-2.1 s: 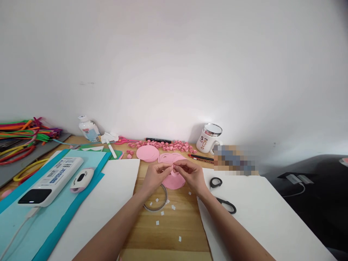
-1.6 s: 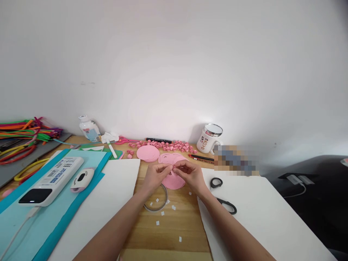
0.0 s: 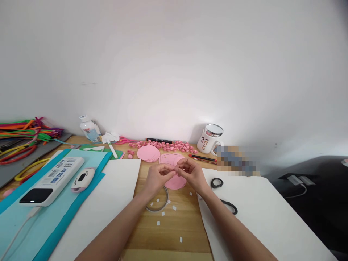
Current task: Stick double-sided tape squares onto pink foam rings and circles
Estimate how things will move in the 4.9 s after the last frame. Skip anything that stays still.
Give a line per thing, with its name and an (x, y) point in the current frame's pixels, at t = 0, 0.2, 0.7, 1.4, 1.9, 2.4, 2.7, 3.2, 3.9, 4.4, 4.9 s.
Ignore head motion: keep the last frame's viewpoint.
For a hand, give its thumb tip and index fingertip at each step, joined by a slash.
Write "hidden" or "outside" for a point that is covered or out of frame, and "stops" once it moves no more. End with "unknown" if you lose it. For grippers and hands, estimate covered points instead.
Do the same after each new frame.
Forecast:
left hand: (178, 173)/(177, 171) (175, 169)/(174, 172) (173, 167)/(173, 171) (174, 169)/(177, 171) (174, 172)/(177, 172) (173, 171)/(176, 166) (174, 171)/(176, 164) stops
right hand: (176, 169)/(178, 165) (177, 169)/(177, 165) (174, 172)/(174, 167) (175, 169)/(175, 169) stops

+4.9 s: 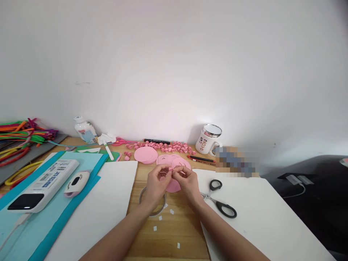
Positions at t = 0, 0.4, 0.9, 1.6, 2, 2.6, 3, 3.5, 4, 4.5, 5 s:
small rolled pink flower: (171, 169) (171, 169) (172, 168) (173, 168) (173, 168) (160, 162) (162, 163) (165, 164) (162, 164) (165, 164) (167, 167)
double-sided tape roll: (153, 201) (153, 201) (153, 201) (153, 201) (153, 201) (153, 201) (156, 192) (160, 194) (151, 196) (156, 194) (158, 198)
black-handled scissors: (214, 198) (214, 198) (214, 198) (214, 198) (214, 198) (214, 198) (214, 198) (214, 198) (214, 198) (214, 197) (205, 199)
left hand: (173, 172)/(173, 168) (172, 172)/(175, 169) (174, 171)/(175, 168) (174, 172)/(174, 166) (173, 171)/(174, 166) (163, 166)/(164, 160) (165, 166)/(165, 161) (168, 169)/(167, 163) (164, 164)/(164, 162) (168, 167)/(167, 163) (170, 170)/(170, 165)
right hand: (172, 172)/(173, 173) (173, 171)/(172, 170) (174, 171)/(173, 173) (174, 172)/(174, 175) (174, 172)/(174, 177) (166, 208)/(162, 199) (165, 197)/(162, 195) (164, 207)/(164, 190) (155, 207)/(147, 209) (233, 207)/(210, 193) (213, 208)/(202, 183)

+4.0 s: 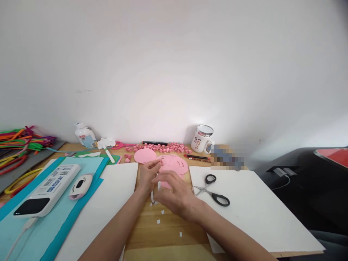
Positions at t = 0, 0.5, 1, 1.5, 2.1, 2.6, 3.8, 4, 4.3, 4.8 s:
small rolled pink flower: (161, 162) (164, 162) (166, 164) (166, 164) (167, 165) (170, 167) hidden hidden (169, 167) (173, 169)
double-sided tape roll: (154, 190) (157, 189) (160, 192) (160, 192) (160, 193) (158, 196) stops
black-handled scissors: (209, 190) (209, 189) (201, 189) (175, 203) (174, 203) (176, 203) (204, 187) (202, 185) (209, 177) (209, 177)
small white tape square: hidden hidden hidden hidden hidden hidden hidden (194, 181) (195, 181) (175, 169)
left hand: (164, 162)/(163, 160) (167, 164)/(166, 161) (169, 166)/(169, 162) (169, 166)/(168, 162) (169, 167)/(169, 163) (173, 170)/(174, 166) (169, 170)/(173, 164) (169, 171)/(174, 165) (171, 170)/(174, 165) (174, 171)/(177, 168)
right hand: (158, 198)/(151, 200) (226, 196)/(205, 185) (209, 196)/(198, 175) (186, 210)/(169, 194) (178, 206)/(168, 193) (181, 196)/(171, 189) (199, 178)/(199, 181) (199, 177)/(199, 182) (198, 174)/(199, 178) (176, 168)/(177, 173)

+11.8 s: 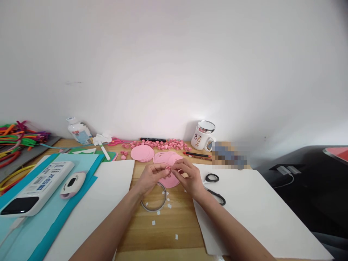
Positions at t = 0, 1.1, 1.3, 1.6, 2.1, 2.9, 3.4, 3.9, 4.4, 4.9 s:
small rolled pink flower: (169, 168) (168, 167) (168, 167) (168, 167) (168, 167) (176, 158) (173, 148) hidden hidden hidden
left hand: (170, 171)/(173, 172) (170, 169)/(173, 164) (171, 170)/(172, 163) (169, 169)/(173, 169) (171, 168)/(172, 164) (158, 163)/(161, 158) (156, 162)/(158, 156) (160, 166)/(162, 159) (161, 166)/(162, 160) (159, 156)/(165, 158)
right hand: (174, 171)/(170, 170) (171, 171)/(168, 170) (171, 172)/(168, 170) (171, 171)/(169, 170) (172, 171)/(169, 169) (176, 160)/(174, 160) (175, 150)/(174, 149) (184, 161)/(183, 157) (181, 160)/(183, 157) (176, 155)/(178, 151)

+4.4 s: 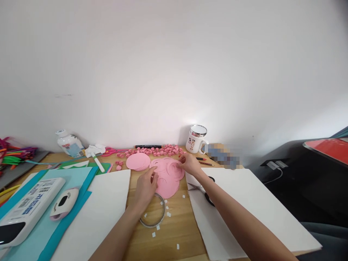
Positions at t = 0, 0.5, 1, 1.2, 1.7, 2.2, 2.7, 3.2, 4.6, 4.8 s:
pink spiral-cut circle: (175, 170) (168, 166) (163, 181) (164, 175) (164, 183) (165, 187) (165, 190) (165, 192) (168, 192) (168, 192)
left hand: (158, 174)/(160, 168) (156, 165)/(163, 166) (160, 170)/(159, 167) (158, 167)/(159, 165) (163, 171)/(163, 167) (165, 175)/(166, 171) (165, 173)/(166, 173) (167, 174)/(167, 177) (168, 176)/(170, 174) (168, 175)/(170, 175)
right hand: (178, 166)/(180, 163) (172, 162)/(174, 157) (167, 172)/(167, 171) (170, 169)/(169, 166) (171, 169)/(168, 171) (168, 172)/(168, 176) (172, 173)/(165, 172) (169, 177)/(166, 174) (171, 173)/(169, 173) (171, 174)/(170, 171)

